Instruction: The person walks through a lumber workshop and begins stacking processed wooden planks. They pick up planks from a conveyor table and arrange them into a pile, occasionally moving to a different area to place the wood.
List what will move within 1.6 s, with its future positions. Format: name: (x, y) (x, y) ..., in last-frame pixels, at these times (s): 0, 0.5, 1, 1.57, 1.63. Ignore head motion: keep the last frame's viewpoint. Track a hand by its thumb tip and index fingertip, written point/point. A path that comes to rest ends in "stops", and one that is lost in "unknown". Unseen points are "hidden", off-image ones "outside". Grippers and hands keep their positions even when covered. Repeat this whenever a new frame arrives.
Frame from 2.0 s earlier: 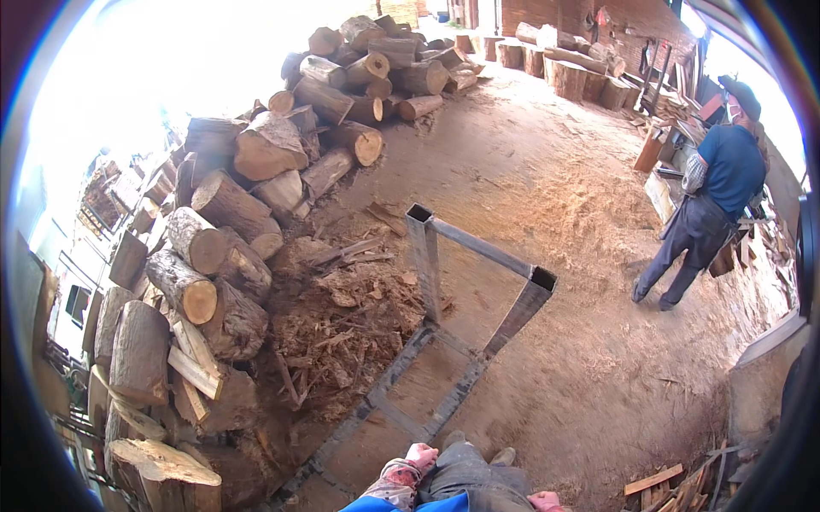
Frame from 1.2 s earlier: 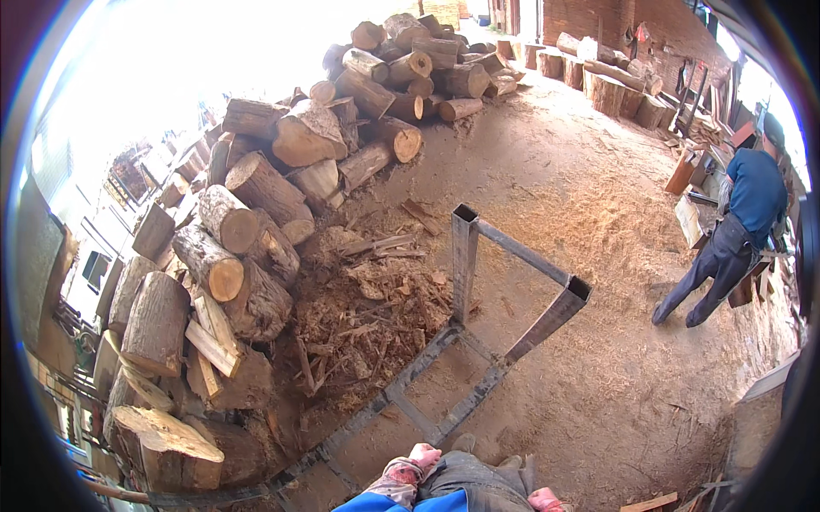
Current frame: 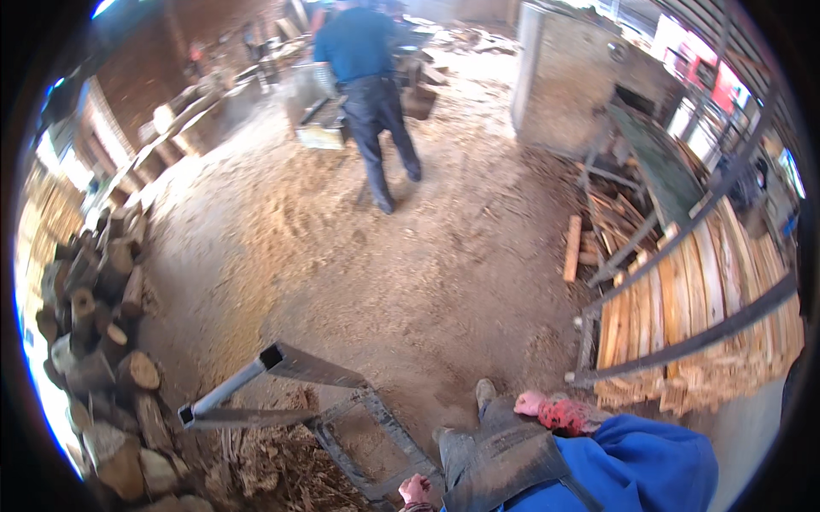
left hand: (418, 474)/(421, 478) (423, 446)/(425, 449) (428, 413)/(430, 418) (400, 369)/(401, 372) (397, 358)/(397, 362)
right hand: (513, 411)/(517, 408) (513, 395)/(516, 396) (528, 382)/(528, 384) (512, 357)/(514, 358) (512, 353)/(515, 356)

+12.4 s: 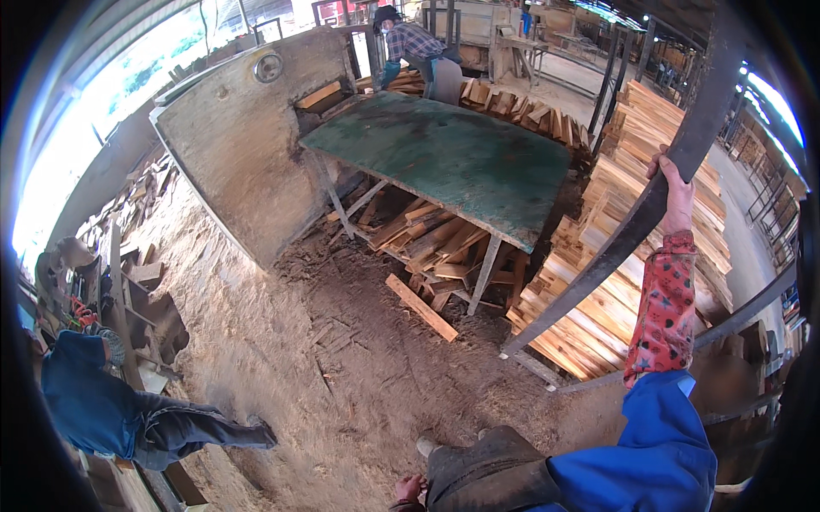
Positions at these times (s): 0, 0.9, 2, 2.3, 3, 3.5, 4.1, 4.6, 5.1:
left hand: (420, 475)/(420, 477) (403, 480)/(406, 483) (347, 386)/(350, 391) (330, 392)/(331, 397) (284, 333)/(286, 337) (322, 262)/(325, 269) (332, 218)/(333, 225) (312, 213)/(313, 219) (294, 237)/(295, 243)
right hand: (663, 157)/(661, 149) (676, 158)/(669, 151) (714, 220)/(707, 224) (637, 243)/(670, 240) (449, 214)/(470, 203) (448, 226)/(469, 211) (442, 232)/(463, 218) (399, 208)/(423, 196) (399, 207)/(423, 197)

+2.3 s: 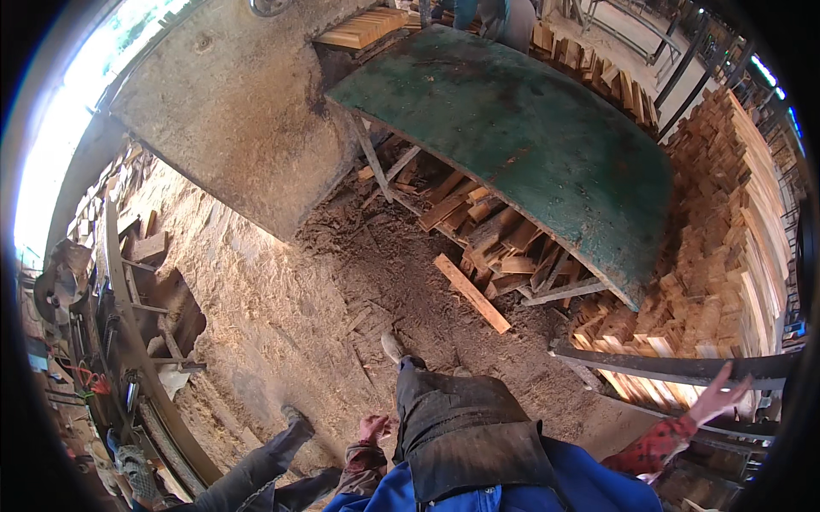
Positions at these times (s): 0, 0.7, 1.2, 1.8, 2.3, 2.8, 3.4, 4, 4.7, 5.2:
left hand: (386, 414)/(387, 418) (327, 353)/(329, 355) (371, 266)/(373, 272) (380, 205)/(382, 212) (349, 189)/(350, 198) (324, 215)/(325, 221) (331, 214)/(332, 220) (343, 210)/(344, 217) (342, 216)/(341, 225) (332, 221)/(333, 229)
right hand: (733, 364)/(753, 373) (541, 220)/(565, 208) (540, 239)/(566, 222) (533, 249)/(559, 232) (478, 206)/(512, 193) (478, 204)/(511, 193) (477, 209)/(509, 194) (474, 207)/(506, 193) (469, 191)/(495, 180) (381, 115)/(388, 108)

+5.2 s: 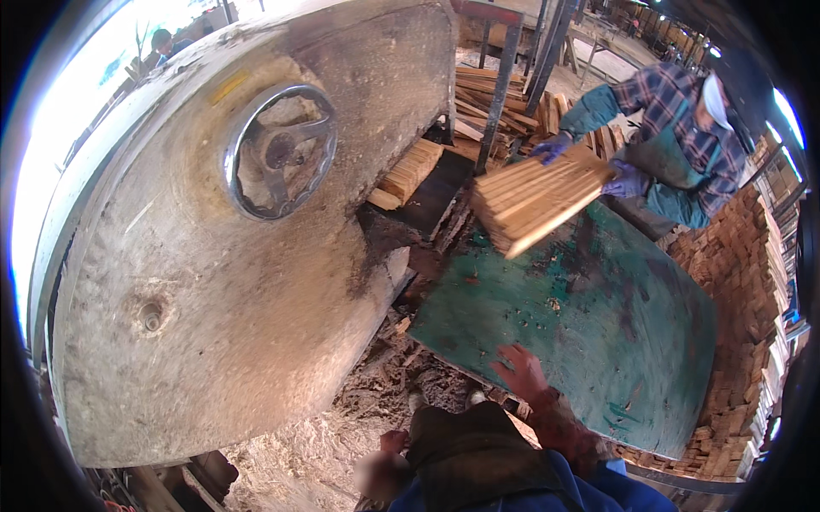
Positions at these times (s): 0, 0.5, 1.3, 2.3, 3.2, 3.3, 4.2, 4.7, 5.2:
light wooden plank: (383, 200) (383, 200) (427, 232) (445, 326) (439, 319) (436, 321) (469, 362) (480, 340) (488, 341)
dark bark-covered wood slab: hidden hidden hidden (400, 217) (407, 203) (404, 206) (445, 329) (459, 342) (464, 350)
narrow wood strips with bark edge: hidden hidden hidden hidden hidden hidden (610, 243) (610, 243) (618, 341)
left hand: (407, 430)/(407, 435) (391, 453)/(394, 456) (387, 414)/(392, 414) (455, 335)/(454, 332) (463, 332)/(464, 332) (461, 333)/(463, 333) (460, 354)/(462, 345) (458, 349)/(453, 341) (460, 348)/(453, 340)
right hand: (496, 365)/(500, 348) (416, 229)/(424, 204) (484, 265)/(489, 267) (500, 347)/(503, 329) (414, 234)/(411, 220) (416, 238)/(414, 226) (501, 372)/(497, 368) (520, 385)/(520, 370) (596, 359)/(595, 334)

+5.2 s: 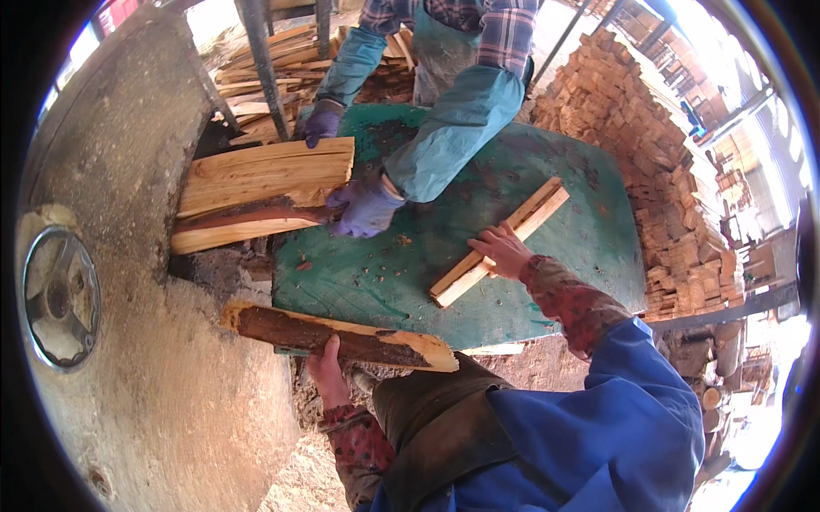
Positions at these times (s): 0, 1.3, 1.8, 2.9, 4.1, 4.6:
light wooden plank: (343, 325) (342, 355) (339, 352) (316, 337) (299, 336) (278, 333)
dark bark-covered wood slab: (337, 339) (334, 349) (332, 343) (312, 327) (288, 328) (267, 324)
narrow wood strips with bark edge: (500, 242) (328, 328) (326, 330) (310, 313) (276, 318) (254, 315)
left hand: (333, 339)/(326, 332) (359, 346)/(362, 341) (356, 344)/(362, 338) (328, 328)/(329, 334) (336, 325)/(329, 324) (341, 329)/(340, 330)
right hand: (488, 267)/(471, 244) (369, 335)/(359, 314) (381, 353)/(367, 336) (351, 346)/(336, 326) (227, 279)/(224, 253) (201, 261)/(199, 227)

